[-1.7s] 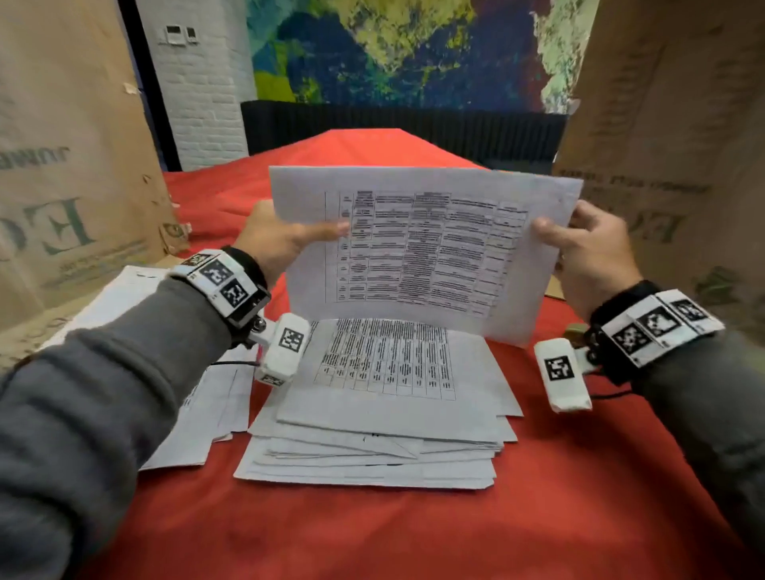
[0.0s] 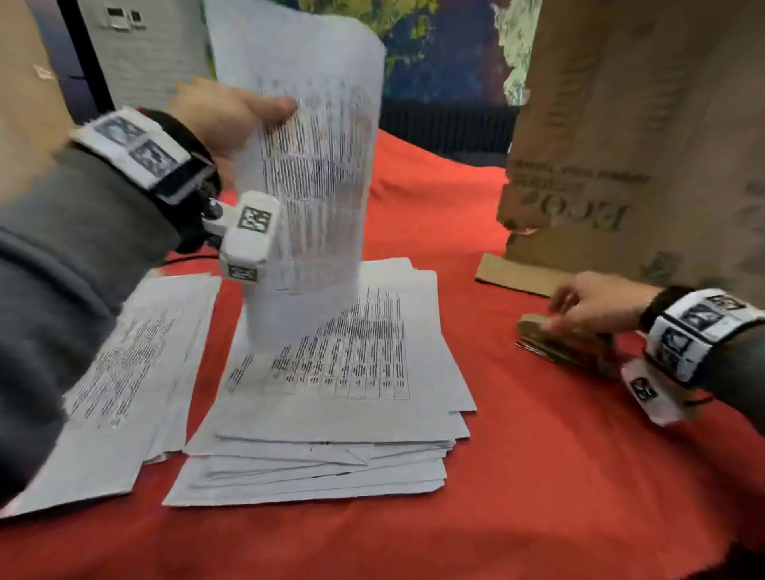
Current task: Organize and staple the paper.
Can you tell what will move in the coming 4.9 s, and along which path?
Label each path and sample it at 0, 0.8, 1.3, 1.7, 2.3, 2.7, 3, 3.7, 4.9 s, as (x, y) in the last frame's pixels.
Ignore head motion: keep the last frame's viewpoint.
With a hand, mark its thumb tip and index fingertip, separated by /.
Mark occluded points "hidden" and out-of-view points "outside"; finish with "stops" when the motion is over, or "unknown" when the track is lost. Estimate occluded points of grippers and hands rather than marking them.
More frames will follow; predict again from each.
printed paper set with table: (305, 173) (405, 267) (401, 264) (414, 285) (417, 290) (417, 295) (409, 263) (82, 378) (86, 332)
beige stapler: (567, 344) (481, 48) (482, 59) (443, 55) (438, 67) (441, 75) (512, 110) (555, 330) (534, 338)
left hand: (279, 114)/(278, 129) (420, 234)/(422, 233) (407, 225)/(413, 224) (420, 240)/(408, 254) (403, 242)/(389, 250) (411, 250)/(390, 259) (416, 231)/(404, 237) (101, 321)/(50, 331) (316, 261)/(300, 263)
right hand: (533, 317)/(547, 311) (466, 20)/(480, 21) (464, 30)/(473, 33) outside/(422, 36) (426, 3)/(426, 50) (426, 9)/(420, 62) (532, 30)/(516, 61) (569, 405)/(590, 387) (499, 316)/(522, 316)

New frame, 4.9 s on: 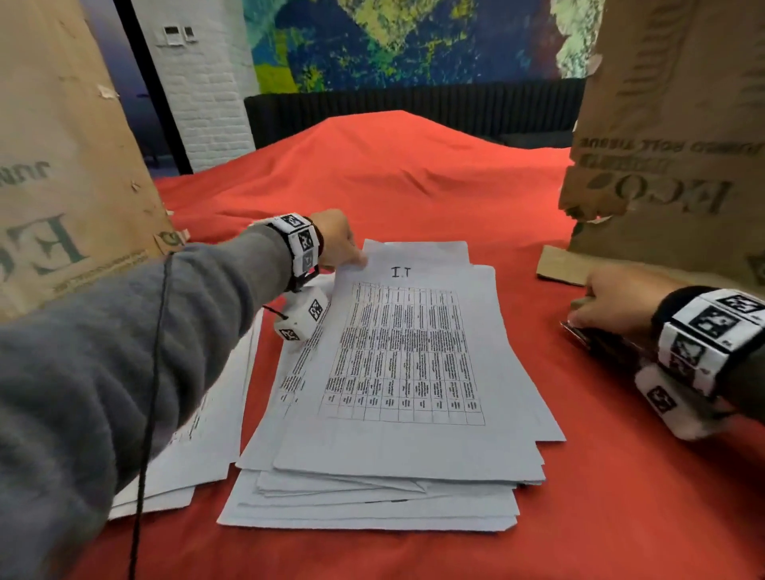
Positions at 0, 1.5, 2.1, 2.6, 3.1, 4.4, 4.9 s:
beige stapler: (612, 344) (446, 316) (439, 345) (412, 323) (420, 345) (554, 309) (581, 327)
paper set marked I.T: (404, 353) (463, 423) (445, 435) (436, 425) (439, 436) (472, 428) (509, 446)
left hand: (362, 262)/(346, 264) (428, 409)/(462, 351) (386, 434)/(412, 359) (388, 433)/(413, 358) (386, 431)/(405, 361) (447, 335)/(410, 297) (541, 312)/(538, 322)
right hand: (568, 318)/(596, 318) (410, 290)/(433, 295) (400, 318)/(401, 313) (387, 295)/(390, 289) (377, 319)/(378, 316) (506, 289)/(525, 270) (538, 288)/(571, 273)

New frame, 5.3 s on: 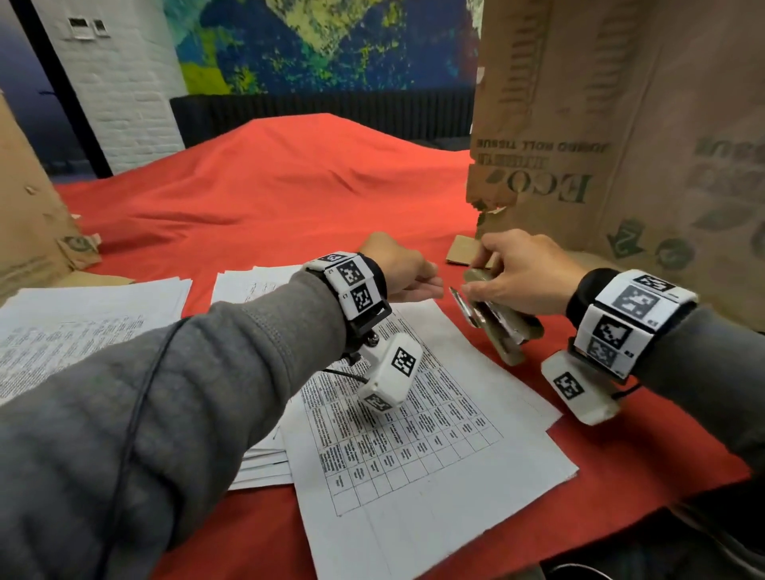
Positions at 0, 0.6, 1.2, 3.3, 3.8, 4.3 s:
beige stapler: (500, 316) (543, 329) stops
paper set marked I.T: (394, 407) (394, 407) (394, 407) (342, 379) (374, 344) (451, 223)
left hand: (434, 272)/(432, 281) (437, 281)/(435, 287) (378, 256)/(378, 262) (282, 333)/(280, 301) (301, 269)/(298, 260) (390, 88)/(373, 70)
right hand: (461, 286)/(478, 277) (499, 289)/(493, 282) (421, 276)/(415, 267) outside outside (524, 177)/(540, 146)

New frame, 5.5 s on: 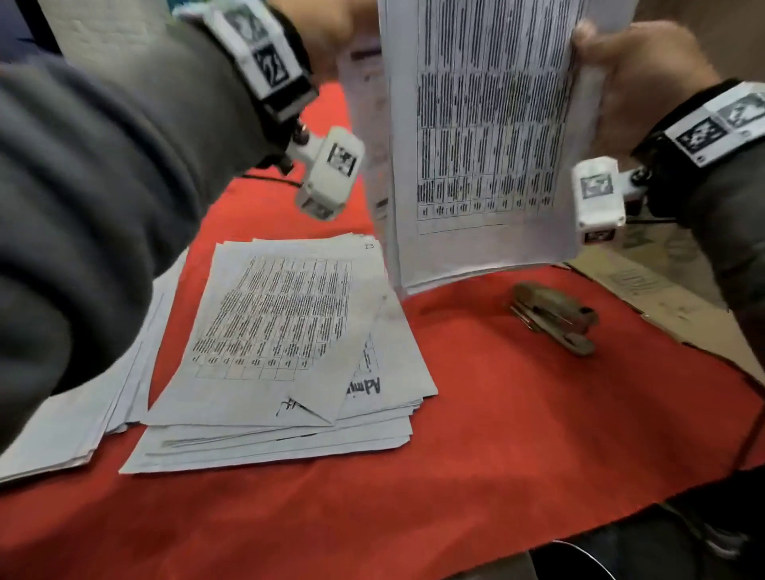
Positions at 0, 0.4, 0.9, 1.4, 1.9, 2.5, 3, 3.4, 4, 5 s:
paper set marked I.T: hidden hidden hidden (369, 122) (359, 139) (356, 137) (354, 127) (336, 139) (331, 140) (333, 293)

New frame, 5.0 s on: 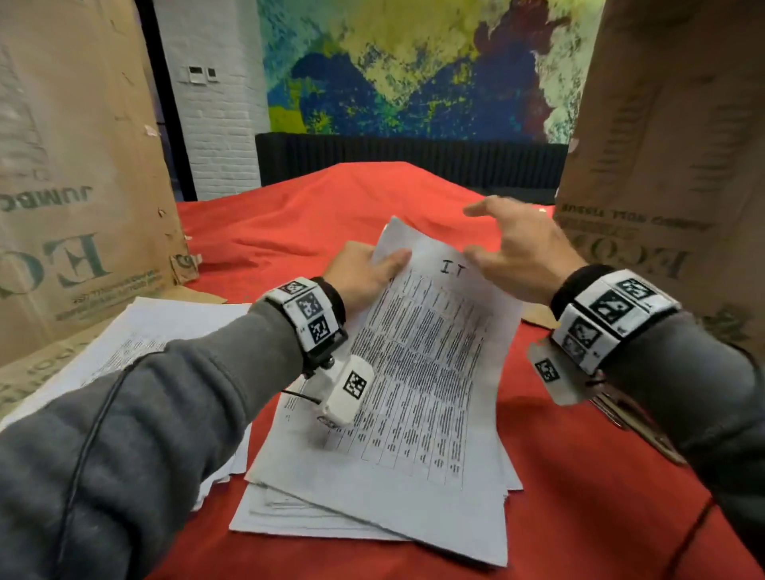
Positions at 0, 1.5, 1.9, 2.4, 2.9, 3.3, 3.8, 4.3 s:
paper set marked I.T: (412, 365) (421, 375) (422, 377) (426, 377) (433, 357) (433, 358) (436, 369) (432, 380)
left hand: (406, 249)/(393, 286) (420, 278)/(408, 297) (423, 263)/(408, 291) (424, 271)/(406, 295) (402, 250)/(402, 264) (408, 259)/(407, 271) (421, 247)/(402, 292) (416, 245)/(403, 281)
right hand: (469, 250)/(467, 211) (426, 242)/(414, 227) (429, 231)/(414, 214) (416, 228)/(416, 204) (487, 267)/(480, 256) (483, 246)/(510, 202) (400, 228)/(395, 223) (404, 234)/(388, 232)

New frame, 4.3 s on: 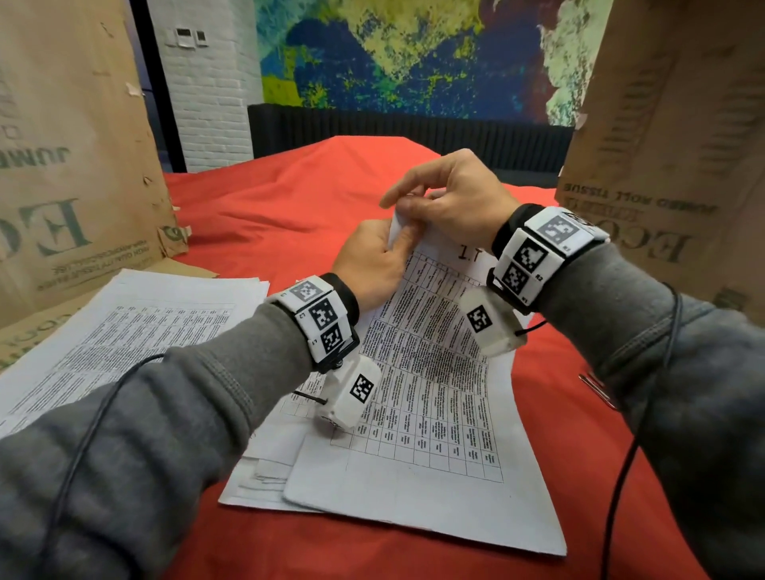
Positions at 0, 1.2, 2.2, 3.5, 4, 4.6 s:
beige stapler: (600, 390) (632, 389) (418, 169) (519, 254) (557, 322) (595, 387)
paper set marked I.T: (428, 359) (416, 370) (418, 372) (397, 361) (260, 361) (128, 360)
left hand: (416, 219)/(401, 257) (398, 252)/(391, 277) (412, 242)/(393, 273) (378, 245)/(366, 273) unknown
right hand: (403, 206)/(387, 205) (597, 391)/(633, 375) (406, 149)/(424, 157) (500, 210)/(507, 235) unknown

